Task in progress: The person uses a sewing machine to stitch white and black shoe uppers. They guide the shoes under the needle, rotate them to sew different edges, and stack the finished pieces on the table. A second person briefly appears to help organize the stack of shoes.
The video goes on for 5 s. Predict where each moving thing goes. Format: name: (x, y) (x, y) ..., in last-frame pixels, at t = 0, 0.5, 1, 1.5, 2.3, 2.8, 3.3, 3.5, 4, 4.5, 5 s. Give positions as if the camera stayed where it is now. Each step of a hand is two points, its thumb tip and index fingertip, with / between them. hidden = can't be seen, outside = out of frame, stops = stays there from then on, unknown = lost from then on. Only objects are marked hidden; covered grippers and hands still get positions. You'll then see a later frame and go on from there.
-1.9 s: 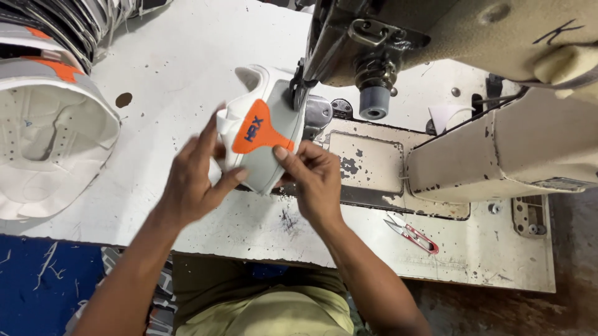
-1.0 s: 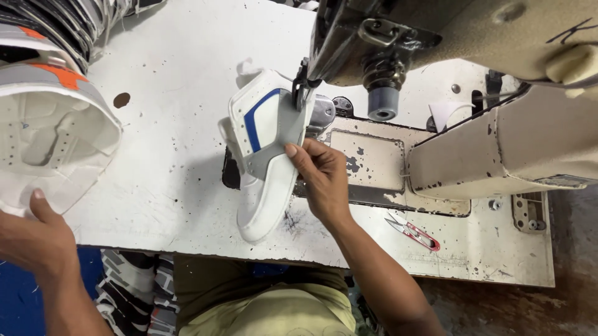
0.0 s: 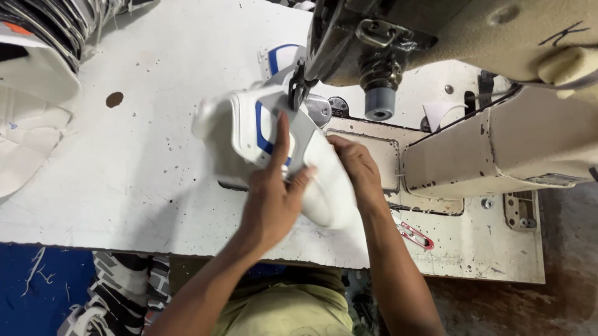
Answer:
white shoe upper with orange heel: (283, 63) (326, 88) hidden hidden hidden hidden hidden hidden hidden hidden hidden
white shoe upper with orange heel: (280, 149) (272, 128) (271, 98) (260, 97) (267, 141) (272, 142) (271, 128) (267, 119) (263, 127) (265, 119) (263, 74)
white shoe upper with orange heel: (30, 117) (30, 117) (30, 117) (30, 117) (30, 117) (30, 117) (30, 117) (30, 117) (30, 117) (35, 117) (254, 174)
left hand: (312, 167)/(275, 115) (277, 147)/(272, 116) (280, 107)/(279, 78) (276, 79)/(271, 74) (279, 142)/(265, 106) (263, 193)/(231, 119) (262, 126)/(242, 83) (260, 150)/(220, 92) (209, 102)/(151, 58) (14, 183)/(13, 183) (270, 198)/(237, 144)
right hand: (328, 152)/(317, 148) (336, 103)/(343, 96) (306, 153)/(305, 143) (290, 131)/(288, 124) (291, 160)/(281, 159) (290, 149)/(288, 141) (279, 164)/(277, 168) (288, 132)/(283, 143) (272, 165)/(268, 166) (283, 160)/(279, 164) (293, 140)/(288, 148)

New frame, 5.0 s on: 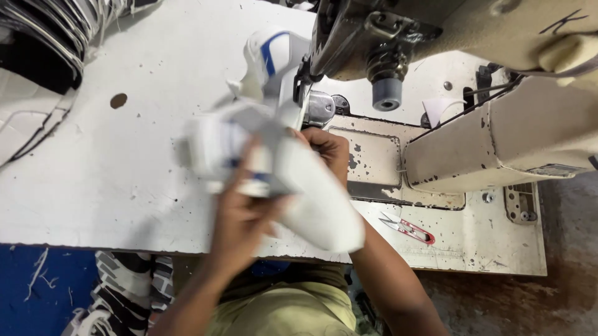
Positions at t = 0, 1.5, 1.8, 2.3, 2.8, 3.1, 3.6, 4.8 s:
white shoe upper with orange heel: (276, 173) (279, 118) (272, 123) (296, 115) (282, 109) (266, 93) (260, 132) (284, 142)
red thread snips: (411, 230) (411, 230) (403, 231) (457, 201) (478, 204) stops
left hand: (283, 196)/(249, 143) (279, 118)/(280, 82) (266, 149)/(271, 90) (262, 135)/(267, 80) (271, 162)/(280, 109) (273, 146)/(280, 97) (281, 146)/(264, 97) (272, 150)/(257, 100)
right hand: (303, 138)/(297, 146) (373, 176)/(384, 161) (405, 233)/(405, 221) (457, 207)/(454, 194) (289, 158)/(279, 152) (286, 148)/(282, 138) (303, 138)/(297, 130) (282, 194)/(274, 192)

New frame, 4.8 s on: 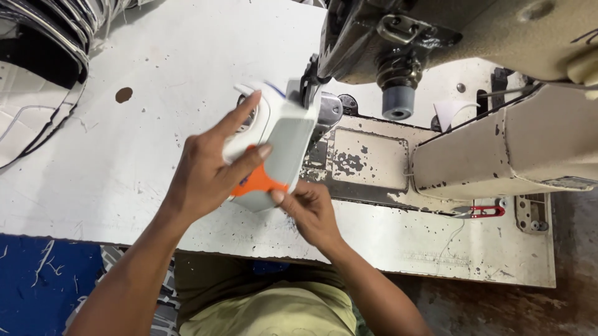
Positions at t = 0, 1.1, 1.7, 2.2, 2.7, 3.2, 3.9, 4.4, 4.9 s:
white shoe upper with orange heel: (271, 145) (276, 134) (283, 123) (290, 51) hidden hidden hidden hidden hidden
black and white shoe upper: (36, 98) (36, 98) (64, 142) (271, 154) (274, 122) (271, 102) (250, 96) (267, 141) (269, 124)
left hand: (264, 149)/(251, 96) (20, 96)/(8, 107) (31, 163)/(30, 155) (303, 160)/(268, 99) (285, 132)/(282, 98) (282, 107)/(282, 75) (273, 73)/(264, 63) (276, 153)/(267, 110) (273, 136)/(224, 73)
right hand: (276, 194)/(268, 191) (286, 159)/(278, 156) (292, 158)/(285, 162) (354, 128)/(324, 141) (340, 83)/(356, 85) (311, 149)/(308, 138) (297, 128)/(292, 123) (303, 131)/(295, 136) (280, 176)/(280, 158)

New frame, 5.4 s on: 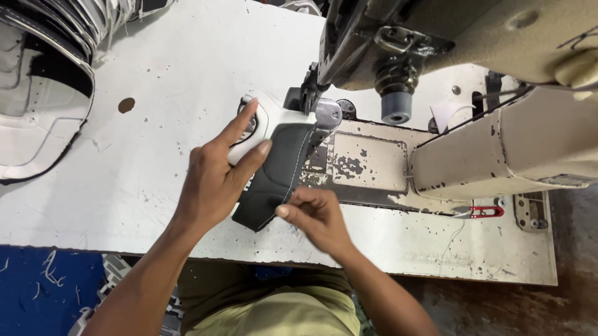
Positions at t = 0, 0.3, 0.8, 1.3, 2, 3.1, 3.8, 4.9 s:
black and white shoe upper: (273, 154) (276, 140) (274, 126) (271, 144) (276, 131) hidden (341, 97) hidden
black and white shoe upper: (42, 107) (42, 107) (42, 107) (42, 107) (95, 147) (283, 139) (275, 126) (272, 105)
left hand: (269, 145)/(251, 101) (265, 128)/(239, 81) (277, 135)/(233, 86) (3, 123)/(4, 132) (80, 167)/(61, 159) (298, 153)/(292, 121) (289, 121)/(286, 96) (280, 135)/(284, 94)
right hand: (283, 208)/(292, 218) (294, 168)/(292, 182) (303, 176)/(300, 186) (283, 168)/(275, 165) (300, 160)/(302, 183) (326, 140)/(320, 161) (333, 131)/(347, 77) (292, 144)/(283, 138)

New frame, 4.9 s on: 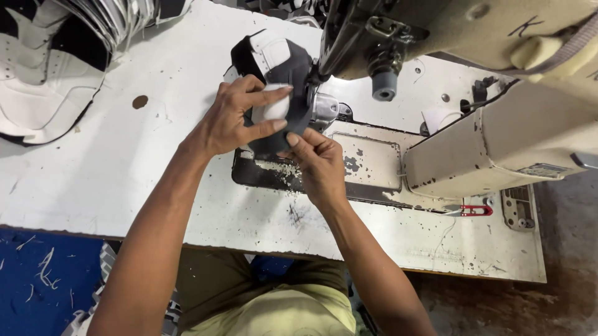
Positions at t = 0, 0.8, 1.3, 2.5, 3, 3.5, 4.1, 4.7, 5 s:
black and white shoe upper: (276, 98) (265, 151) (277, 137) (281, 116) (278, 154) (285, 135) (304, 64) (350, 96) (359, 184)
black and white shoe upper: (49, 79) (49, 79) (49, 79) (49, 79) (49, 79) (98, 95) (310, 146) (292, 111) (288, 120)
left hand: (283, 129)/(286, 94) (289, 154)/(280, 110) (269, 178)/(241, 111) (280, 128)/(244, 84) (138, 95)/(126, 86) (63, 140)/(48, 108) (337, 171)/(304, 119) (294, 143)/(287, 116) (284, 136)/(284, 112)
right hand: (294, 137)/(285, 132) (308, 137)/(301, 137) (299, 157)/(298, 142) (304, 149)/(301, 160) (299, 158)/(296, 167) (303, 160)/(303, 175) (356, 143)/(340, 146) (345, 95)/(359, 95) (356, 208)/(354, 193)

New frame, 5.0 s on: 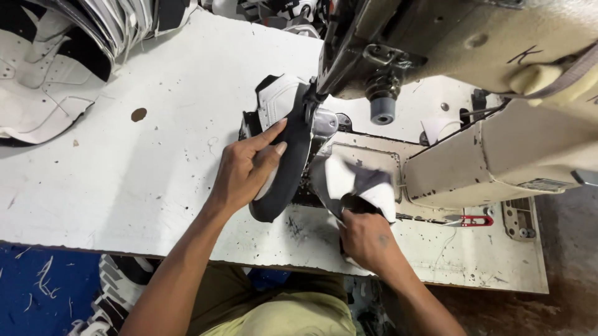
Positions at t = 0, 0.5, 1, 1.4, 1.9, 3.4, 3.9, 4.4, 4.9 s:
black and white shoe upper: (280, 145) (274, 126) (262, 112) (256, 142) (275, 148) (284, 128) (282, 124) (271, 149) (257, 118)
left hand: (279, 147)/(279, 123) (280, 108)/(282, 84) (282, 91)/(276, 82) (269, 135)/(263, 110) (291, 144)/(271, 110) (263, 147)/(232, 94) (283, 111)/(241, 65) (275, 168)/(250, 125) (298, 118)/(254, 77)
right hand: (352, 216)/(351, 201) (277, 166)/(274, 168) (303, 140)/(299, 136) (301, 140)/(297, 139) (302, 192)/(289, 183) (285, 144)/(276, 151) (274, 173)/(281, 188) (352, 152)/(348, 147) outside

